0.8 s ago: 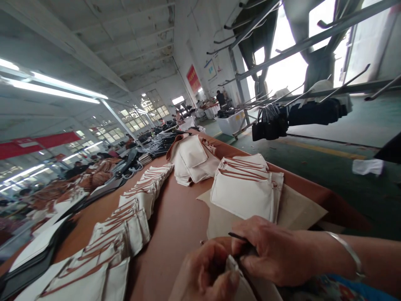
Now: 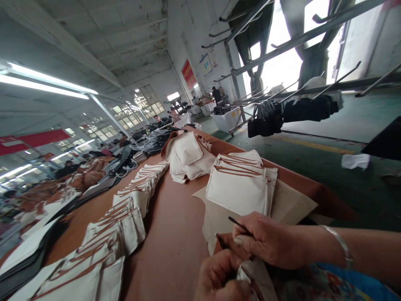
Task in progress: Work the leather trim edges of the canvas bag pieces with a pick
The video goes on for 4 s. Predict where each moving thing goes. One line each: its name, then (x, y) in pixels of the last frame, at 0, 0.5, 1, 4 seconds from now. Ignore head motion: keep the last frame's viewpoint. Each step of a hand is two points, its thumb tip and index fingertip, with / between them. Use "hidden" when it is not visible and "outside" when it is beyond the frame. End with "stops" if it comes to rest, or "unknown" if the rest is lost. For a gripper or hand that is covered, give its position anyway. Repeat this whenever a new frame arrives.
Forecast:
thin dark pick tool: (241, 227) (252, 265) (243, 220) (249, 223)
cream canvas bag piece with brown trim: (254, 280) (250, 273) (252, 273) (253, 270)
right hand: (238, 243)/(243, 249) (253, 266)/(258, 273) (250, 252)/(240, 246) (255, 259)/(251, 254)

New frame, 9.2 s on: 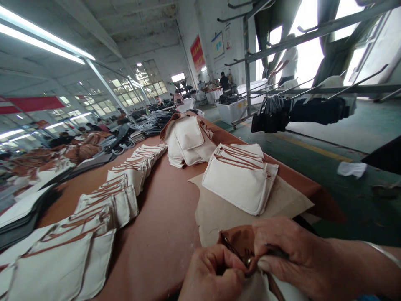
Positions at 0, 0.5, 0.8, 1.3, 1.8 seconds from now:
thin dark pick tool: (276, 250) (261, 230) (283, 281) hidden hidden
cream canvas bag piece with brown trim: (263, 280) (265, 278) (261, 282) (255, 285) (257, 288)
left hand: (236, 278)/(243, 279) (246, 273)/(241, 274) (249, 268)/(241, 276) (252, 281)/(243, 279) (255, 283)/(246, 283)
right hand: (269, 268)/(272, 277) (255, 264)/(267, 261) (266, 266)/(258, 271) (264, 277)/(258, 274) (270, 285)/(261, 279)

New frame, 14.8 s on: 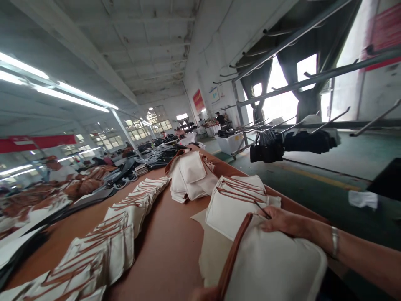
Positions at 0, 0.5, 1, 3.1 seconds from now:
thin dark pick tool: (262, 210) hidden hidden (263, 260)
cream canvas bag piece with brown trim: (273, 266) (266, 272) (258, 281) (263, 292)

